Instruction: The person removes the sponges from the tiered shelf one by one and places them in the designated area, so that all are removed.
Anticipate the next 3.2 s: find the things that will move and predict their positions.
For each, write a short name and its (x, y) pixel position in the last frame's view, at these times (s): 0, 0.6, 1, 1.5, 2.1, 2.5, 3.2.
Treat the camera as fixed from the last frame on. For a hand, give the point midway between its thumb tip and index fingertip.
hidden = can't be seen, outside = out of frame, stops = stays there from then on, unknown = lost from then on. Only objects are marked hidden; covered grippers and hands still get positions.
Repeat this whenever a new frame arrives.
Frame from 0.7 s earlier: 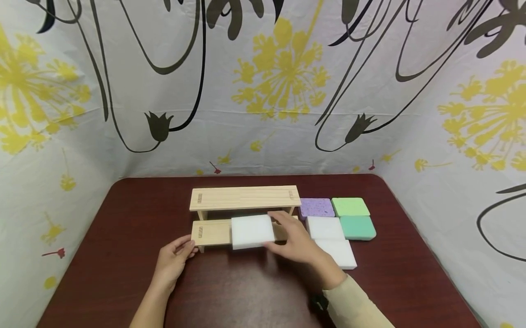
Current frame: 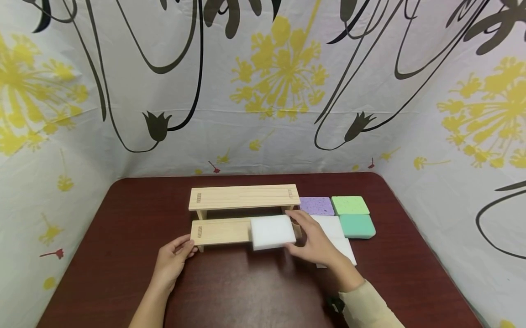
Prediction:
white rectangular sponge: (273, 231) (290, 231) (302, 231) (322, 231) (344, 232) (354, 236) (368, 241)
right hand: (290, 228) (307, 230) (320, 231) (341, 231) (363, 233) (373, 237) (385, 241)

